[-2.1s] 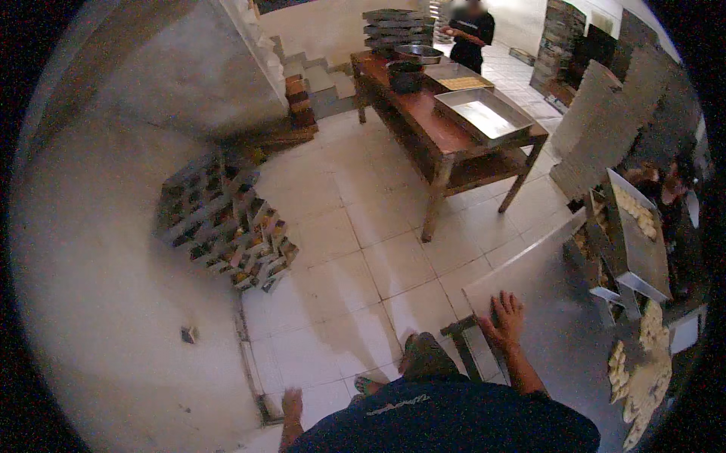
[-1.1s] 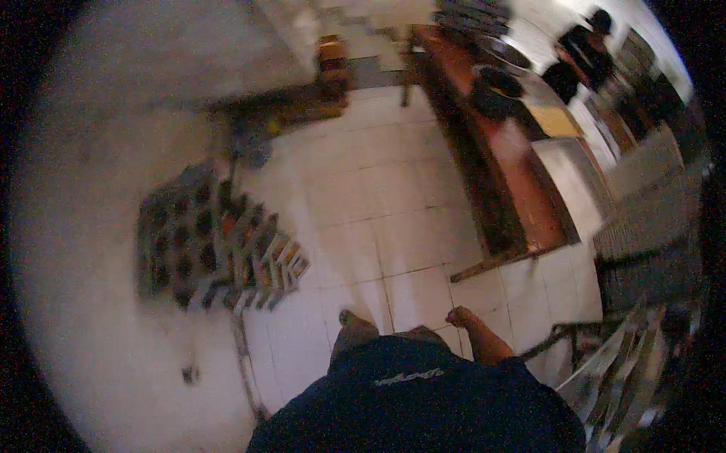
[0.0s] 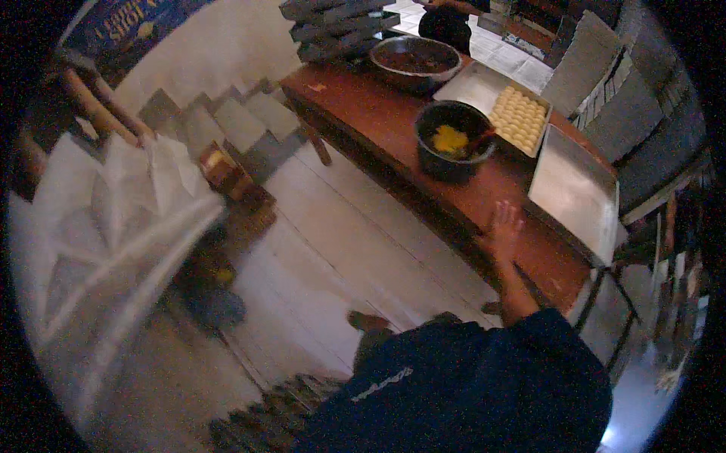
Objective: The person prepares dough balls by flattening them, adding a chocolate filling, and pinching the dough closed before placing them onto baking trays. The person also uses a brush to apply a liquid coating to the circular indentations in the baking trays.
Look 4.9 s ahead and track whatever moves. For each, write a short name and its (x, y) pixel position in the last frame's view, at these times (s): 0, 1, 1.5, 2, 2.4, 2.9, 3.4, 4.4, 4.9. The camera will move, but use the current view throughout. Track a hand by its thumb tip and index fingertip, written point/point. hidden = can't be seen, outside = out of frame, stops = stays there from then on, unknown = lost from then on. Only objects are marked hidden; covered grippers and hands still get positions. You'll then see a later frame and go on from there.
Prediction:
cluster of dough balls: hidden hidden hidden hidden (486, 95) (503, 133) (517, 140) (332, 69) (332, 69)
left hand: (349, 379)/(344, 375) (320, 205)/(322, 203) (332, 110)/(333, 95) (361, 115)/(370, 96) (374, 110)/(375, 94) (373, 111)/(373, 98) (374, 111)/(375, 93) (320, 90)/(324, 81) (322, 76)/(324, 73)
right hand: (476, 237)/(499, 203) (462, 247)/(493, 230) (374, 145)/(391, 132) (377, 155)/(391, 145) (491, 95)/(498, 100) (485, 149)/(506, 131) (523, 136)/(528, 144) (349, 101)/(357, 93) (489, 150)/(494, 169)

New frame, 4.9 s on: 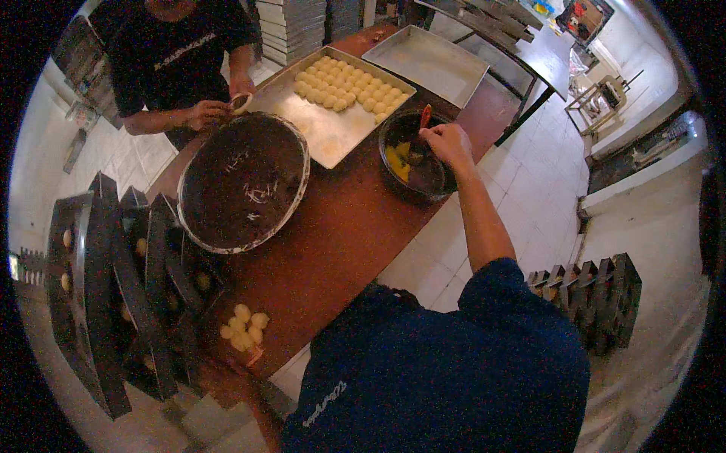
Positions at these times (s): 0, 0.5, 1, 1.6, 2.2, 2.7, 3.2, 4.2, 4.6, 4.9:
dough ball: hidden hidden hidden (295, 306) (314, 308) (313, 311) (313, 306) (291, 294) (294, 301) (302, 311)
metal spoon: hidden hidden hidden hidden (285, 174) (301, 188) (310, 173) (288, 230) (279, 240) (292, 283)
left hand: (226, 358)/(220, 355) (247, 322)/(248, 320) (269, 345)/(250, 332) (301, 310)/(292, 303) (324, 313)/(307, 295) (324, 317)/(305, 299) (326, 312)/(304, 294) (293, 291)/(289, 286) (298, 306)/(288, 295) (308, 313)/(301, 305)
right hand: (421, 133)/(434, 136) (358, 143)/(363, 136) (263, 326)/(261, 315) (263, 219)/(264, 208) (283, 171)/(288, 173) (301, 187)/(298, 186) (309, 166)/(312, 163) (295, 231)/(288, 228) (282, 232)/(277, 241) (320, 282)/(300, 278)

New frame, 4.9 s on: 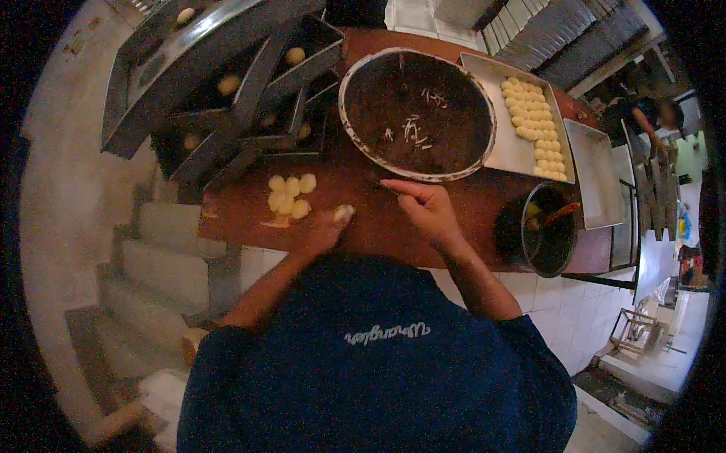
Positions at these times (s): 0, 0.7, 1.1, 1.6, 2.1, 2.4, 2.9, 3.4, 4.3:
dough ball: (344, 213) (298, 180) (303, 180) (337, 195) (340, 208) (345, 199) (338, 200) (358, 195) hidden
metal spoon: (378, 181) (433, 136) hidden hidden hidden hidden hidden hidden hidden
left hand: (347, 219)/(347, 208) (271, 173)/(294, 169) (277, 173)/(297, 164) (336, 200)/(343, 182) (333, 196)/(337, 174) (336, 208)/(352, 182) (325, 200)/(328, 170) (370, 240)/(370, 166) (299, 215)/(307, 192)
right hand: (400, 205)/(387, 185) (436, 136)/(442, 133) (368, 197)/(366, 183) (349, 194)/(340, 183) (355, 215)/(346, 189) (358, 206)/(364, 178) (355, 212)/(353, 190) (370, 207)/(364, 185) (425, 202)/(434, 189)

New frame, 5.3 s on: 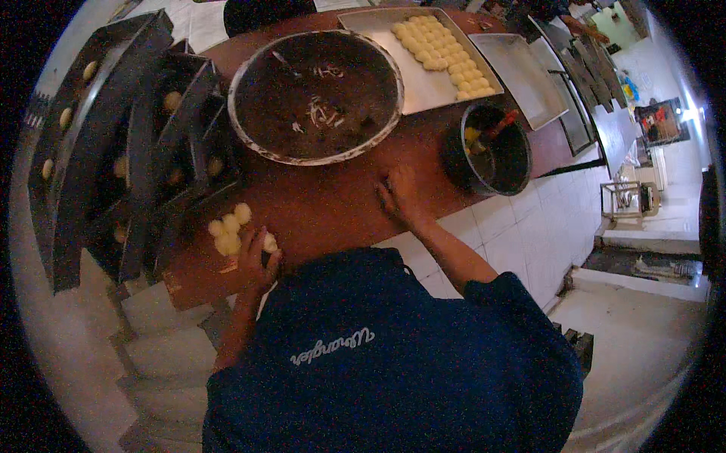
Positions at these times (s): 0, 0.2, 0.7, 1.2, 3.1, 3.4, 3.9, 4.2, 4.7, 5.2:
dough ball: (388, 187) (396, 181) (174, 153) (97, 97) hidden hidden hidden hidden hidden hidden
dough ball: (269, 241) (271, 239) (286, 221) hidden (247, 166) (204, 167) (222, 169) (239, 189) (267, 187) (276, 174)
metal spoon: hidden hidden hidden hidden (244, 148) (326, 102) hidden hidden hidden hidden
left hand: (275, 250)/(263, 230) (277, 246)/(258, 222) (290, 225)/(279, 206) (257, 213)/(255, 197) (219, 159)/(241, 150) (178, 168)/(203, 151) (213, 169)/(221, 155) (241, 182)/(248, 164) (254, 171)/(264, 155) (268, 183)/(267, 157)
right hand: (383, 189)/(387, 175) (390, 189)/(394, 176) (163, 184)/(151, 161) (202, 190)/(203, 185) (276, 161)/(250, 142) (329, 105)/(338, 100) (252, 174)/(239, 160) (249, 170)/(251, 160) (271, 178)/(263, 162) (274, 168)/(269, 159)

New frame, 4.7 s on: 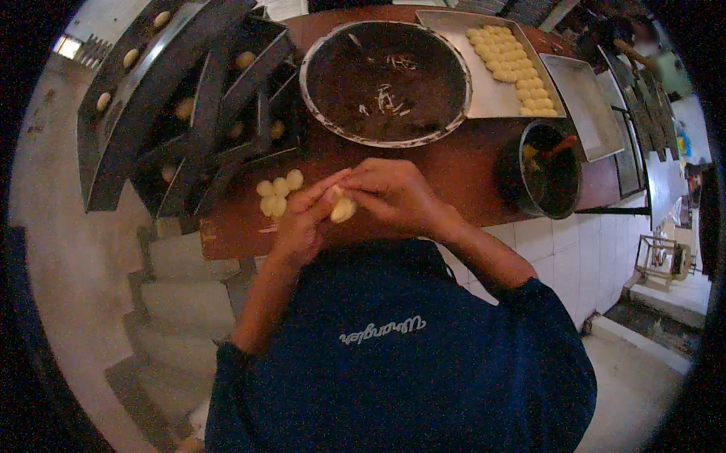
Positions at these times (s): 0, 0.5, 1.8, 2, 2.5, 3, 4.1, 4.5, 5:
dough ball: (343, 207) (352, 193) (433, 214) (458, 177) (443, 195) (464, 192) (232, 92) (129, 72) (129, 72)
dough ball: hidden hidden hidden hidden (260, 216) (270, 229) (313, 224) (286, 223) (326, 210)
dough ball: hidden hidden hidden hidden (273, 219) (289, 226) (319, 232) (353, 190) (353, 190)
left hand: (329, 188)/(340, 169) (343, 201)/(343, 172) (364, 229)/(343, 191) (299, 211)/(267, 200) (266, 214)/(250, 210) (275, 231)/(259, 214) (312, 237)/(310, 227) (284, 223)/(284, 206) (338, 222)/(327, 193)
right hand: (351, 200)/(344, 182) (353, 188)/(347, 176) (427, 212)/(432, 198) (447, 174)/(455, 167) (441, 188)/(446, 178) (457, 196)/(464, 186) (316, 236)/(311, 225) (386, 177)/(395, 169) (430, 104)/(432, 104)

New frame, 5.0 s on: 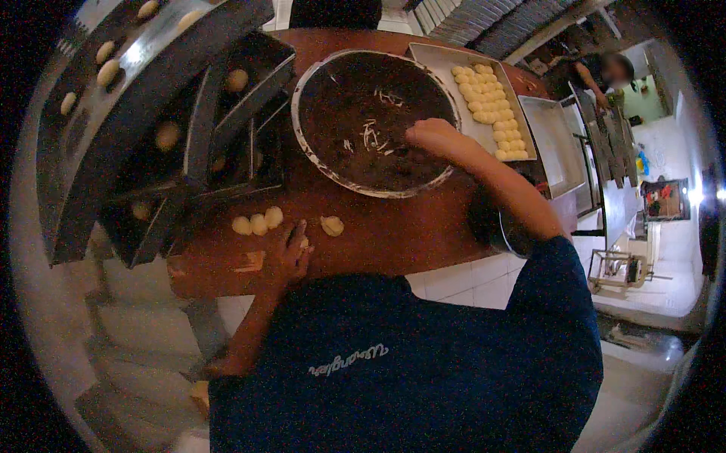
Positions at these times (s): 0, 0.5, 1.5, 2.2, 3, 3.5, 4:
dough ball: (303, 242) (305, 246) (298, 245) (285, 222) (310, 233) (325, 243) (332, 245)
metal spoon: (406, 147) (415, 169) (355, 199) (408, 149) hidden hidden hidden
left hand: (314, 254)/(305, 226) (314, 252)/(302, 223) (290, 245)/(292, 235) (245, 223)/(275, 204) (308, 236)/(307, 218) (314, 245)/(314, 212) (369, 245)/(365, 223)
right hand: (413, 144)/(413, 143) (419, 163)/(421, 167) (376, 212)/(360, 199) (415, 153)/(418, 146) (323, 253)/(316, 226) (345, 249)/(341, 234) (361, 268)/(355, 249)

